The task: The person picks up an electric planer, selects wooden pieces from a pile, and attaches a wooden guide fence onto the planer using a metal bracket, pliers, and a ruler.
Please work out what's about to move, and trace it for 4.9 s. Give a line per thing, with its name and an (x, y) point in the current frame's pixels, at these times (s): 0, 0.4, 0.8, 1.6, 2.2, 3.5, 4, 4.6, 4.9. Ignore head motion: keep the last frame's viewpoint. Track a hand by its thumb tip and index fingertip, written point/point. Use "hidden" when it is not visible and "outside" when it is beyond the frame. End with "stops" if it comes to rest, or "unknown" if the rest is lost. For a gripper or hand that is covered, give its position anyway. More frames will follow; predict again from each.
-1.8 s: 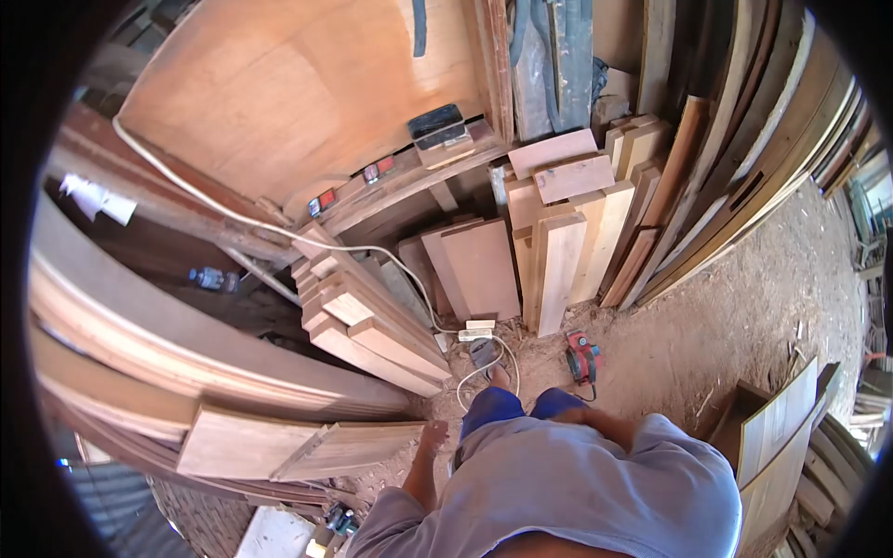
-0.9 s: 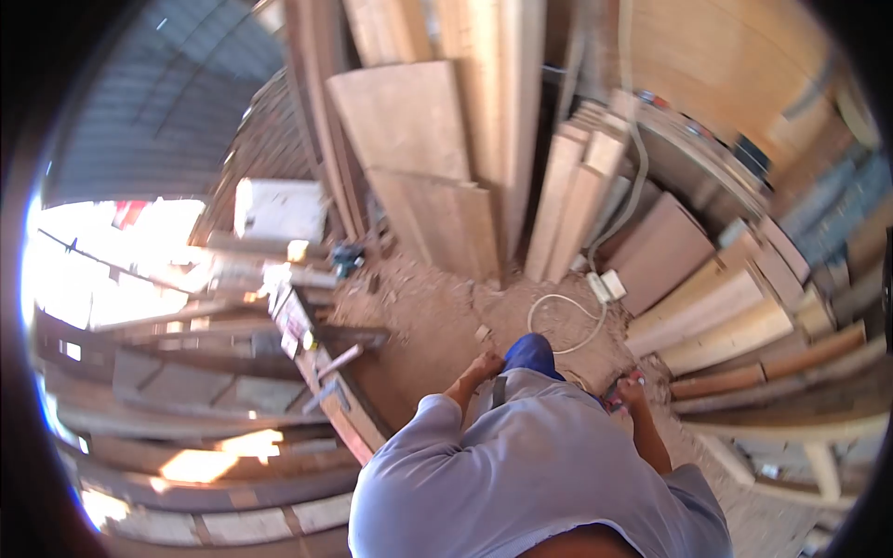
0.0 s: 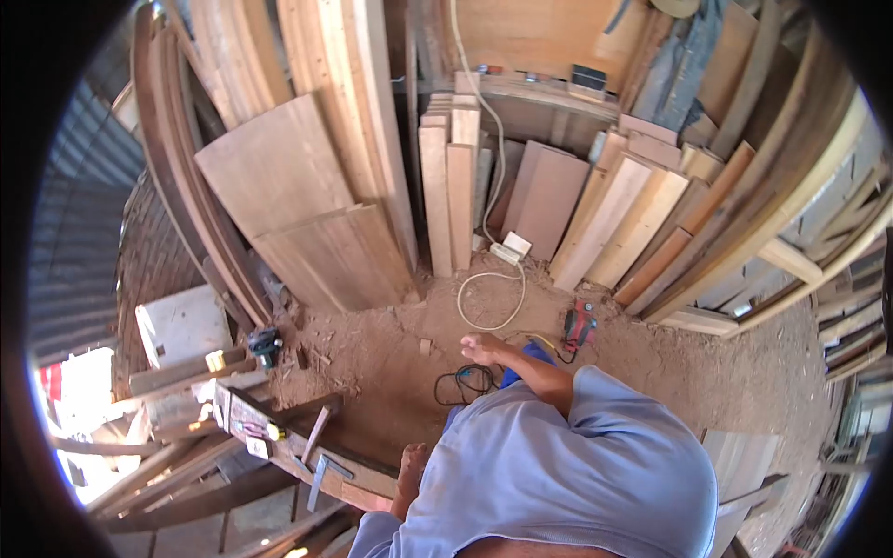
small grooved wooden board: (653, 151) (653, 151) (653, 149) (648, 141) (644, 145) (577, 148) (580, 138) (598, 157) (636, 165)
left hand: (421, 443)/(424, 449) (424, 389)/(420, 391) (464, 362)/(464, 362) (492, 319)/(490, 325) (505, 276)/(496, 277) (555, 148)/(575, 156) (571, 142)/(553, 125) (595, 166)/(574, 144) (553, 204)/(547, 200)
right hand: (464, 350)/(465, 344) (601, 245)/(611, 236) (657, 159)/(661, 143) (657, 133)/(658, 133) (655, 136)/(638, 127) (598, 153)/(586, 137) (597, 149)/(583, 147) (604, 163)/(585, 165) (643, 168)/(636, 174)

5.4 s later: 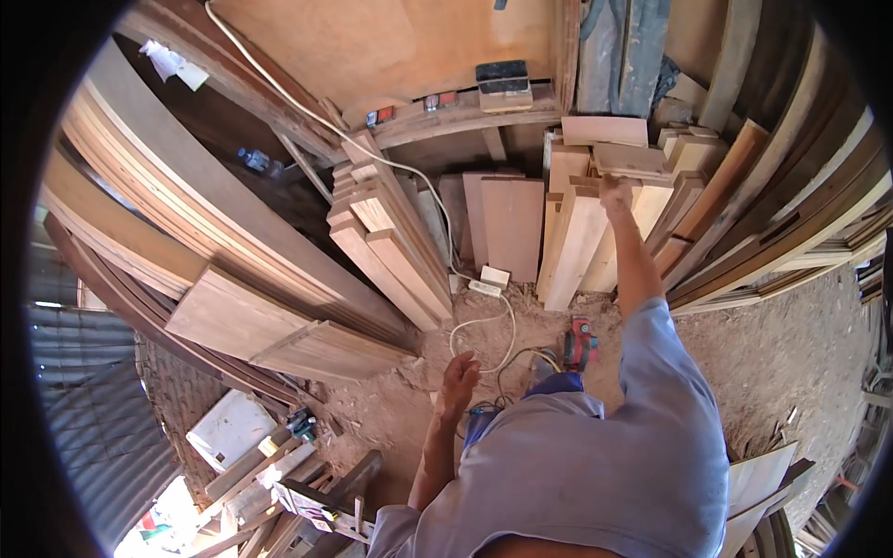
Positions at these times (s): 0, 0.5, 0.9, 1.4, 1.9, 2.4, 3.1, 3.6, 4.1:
red electric planer: (579, 345) (579, 345) (579, 345) (579, 345) (579, 345) (579, 345) (571, 352) (489, 431) (465, 508)
left hand: (476, 365)/(471, 354) (480, 394)/(476, 380) (421, 480)/(415, 468) (396, 538)/(395, 548) (424, 546)/(417, 556) (418, 534)/(410, 547) (418, 534)/(411, 548) (426, 529)/(411, 541) (432, 527)/(410, 533)
right hand: (601, 172)/(603, 175) (550, 374)/(551, 369) (512, 408)/(516, 406) (427, 456)/(430, 448) (503, 457)/(511, 454) (559, 395)/(565, 398) (581, 349)/(583, 352) (501, 418)/(504, 421) (467, 508)/(473, 493)

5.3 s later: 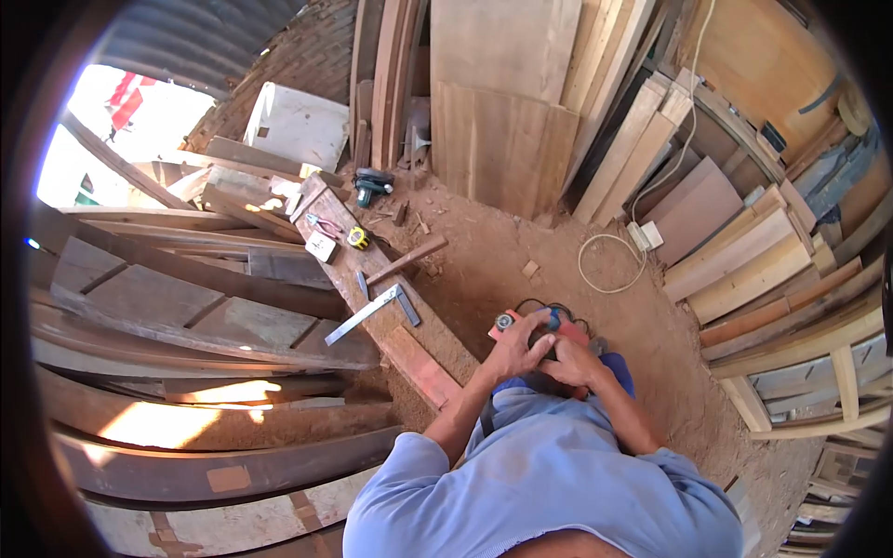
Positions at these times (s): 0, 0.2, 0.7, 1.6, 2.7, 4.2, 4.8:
red electric planer: (540, 342) (548, 333) (568, 275) (596, 185) (488, 139) (535, 160) (573, 188)
wooden guide fence with metal bracket: hidden hidden hidden hidden (408, 118) (439, 160) (548, 120)
left hand: (549, 340)/(546, 313) (565, 329)/(563, 303) (523, 255)/(509, 237) (470, 244)/(461, 251) (416, 125)/(414, 121) (426, 184)/(428, 185) (537, 165)/(536, 167)
right hand: (536, 366)/(532, 338) (552, 345)/(547, 327) (566, 285)/(548, 259) (584, 181)/(586, 177) (491, 155)/(502, 156) (526, 163)/(535, 164) (566, 140)/(553, 172)

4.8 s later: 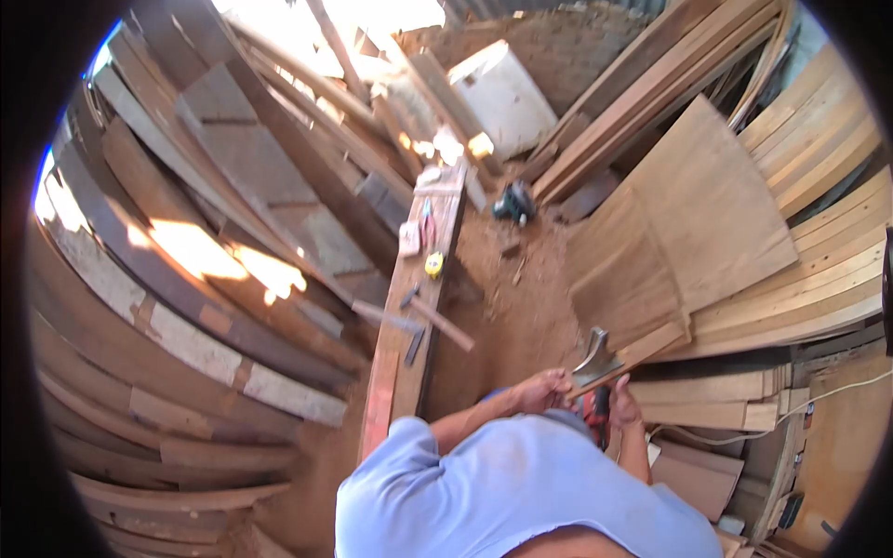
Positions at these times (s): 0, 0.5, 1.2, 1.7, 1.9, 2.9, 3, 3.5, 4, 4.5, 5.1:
red electric planer: (593, 407) (521, 427) (493, 471) (475, 501) (473, 492) (393, 468) (384, 468) (378, 461) (393, 459) (378, 449) (387, 446)
wooden guide fence with metal bracket: (624, 360) (553, 410) (526, 461) (508, 494) (512, 485) (371, 434) (369, 434) (371, 431) (380, 423) (350, 406) (385, 391)
left hand: (570, 383)/(569, 383) (489, 424)/(495, 411) (396, 404)/(369, 376) (391, 400)/(375, 372) (390, 402)/(372, 376) (381, 403)/(380, 384) (364, 406)/(364, 388) (368, 401)/(379, 384) (369, 444)/(378, 411) (342, 420)/(361, 415) (379, 371)/(388, 379)
right hand: (628, 377)/(594, 383) (544, 406)/(535, 401) (512, 459)/(510, 449) (497, 486)/(498, 476) (489, 485)/(500, 472) (355, 459)/(368, 436) (349, 460)/(363, 432) (350, 457)/(366, 429) (365, 449)/(376, 427) (357, 456)/(366, 446) (372, 449)/(379, 444)

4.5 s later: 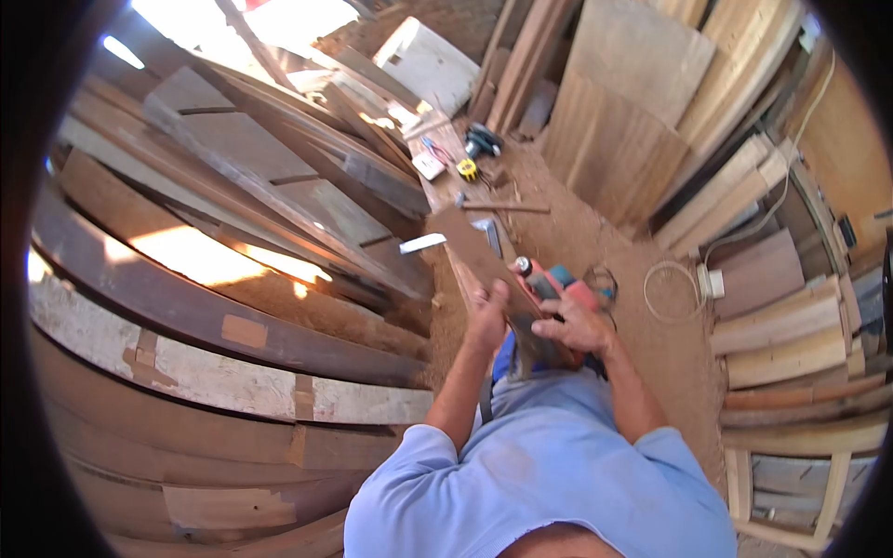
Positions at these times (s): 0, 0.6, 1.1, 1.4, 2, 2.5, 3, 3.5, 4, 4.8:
red electric planer: (555, 300) (556, 302) (556, 304) (555, 303) (556, 304) (556, 304) (554, 304) (549, 300) (542, 291) (548, 266)
wooden guide fence with metal bracket: (491, 279) (487, 305) (490, 295) (486, 272) (481, 263) (482, 269) (481, 270) (482, 261) stops
left hand: (500, 281)/(514, 269) (472, 281)/(486, 283) (490, 294)/(486, 288) (488, 276)/(487, 258) (481, 271)/(474, 245) (479, 272)/(475, 271) (440, 279)/(444, 276) (455, 254)/(450, 247) (464, 197)/(452, 191) (442, 164)/(420, 161)
right hand: (536, 328)/(535, 318) (543, 317)/(542, 315) (546, 317)/(542, 319) (546, 315)/(542, 320) (548, 314)/(544, 319) (546, 314)/(542, 318) (547, 314)/(543, 319) (548, 313)/(542, 289) (546, 305)/(556, 272) (544, 293)/(554, 274)

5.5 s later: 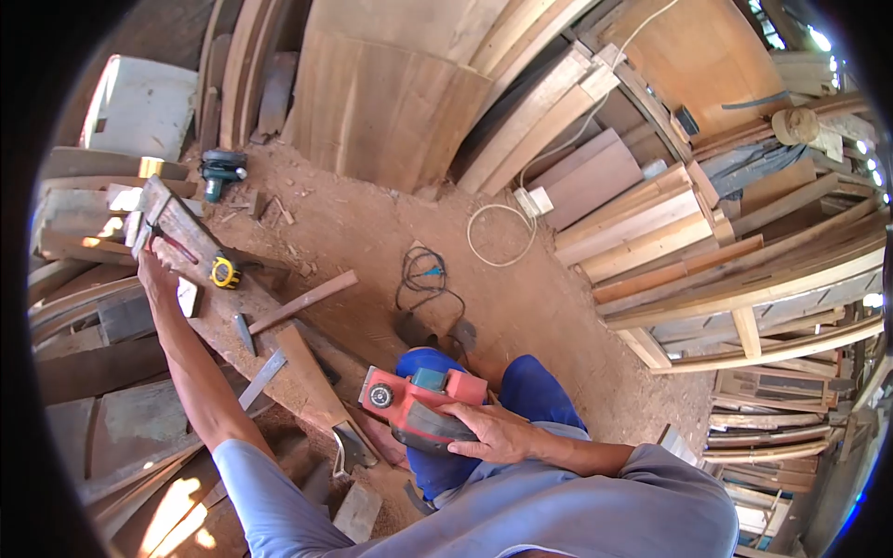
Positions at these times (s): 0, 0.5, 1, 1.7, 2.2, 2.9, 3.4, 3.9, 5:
red electric planer: (423, 405) (454, 451) (490, 472) (477, 457) (471, 454) (482, 466) (489, 463) (497, 464) (483, 457)
red-handled pliers: (165, 240) (238, 487) (499, 470) (486, 454) (529, 458) (568, 421) (581, 428) (573, 436) (578, 444)
left hand: (149, 245)/(154, 243) outside/(202, 468) (494, 500)/(493, 487) (394, 456)/(388, 422) (413, 444)/(428, 430) (470, 501)/(460, 451) (460, 489)/(472, 445) (465, 485)/(482, 451) (445, 463)/(459, 442)
right hand: (452, 450)/(439, 410) (475, 492)/(439, 430) (505, 480)/(448, 444) (476, 461)/(450, 456) (515, 452)/(506, 459) (568, 423)/(554, 409) (588, 438)/(581, 424) (587, 439)/(578, 433) (590, 443)/(585, 442)

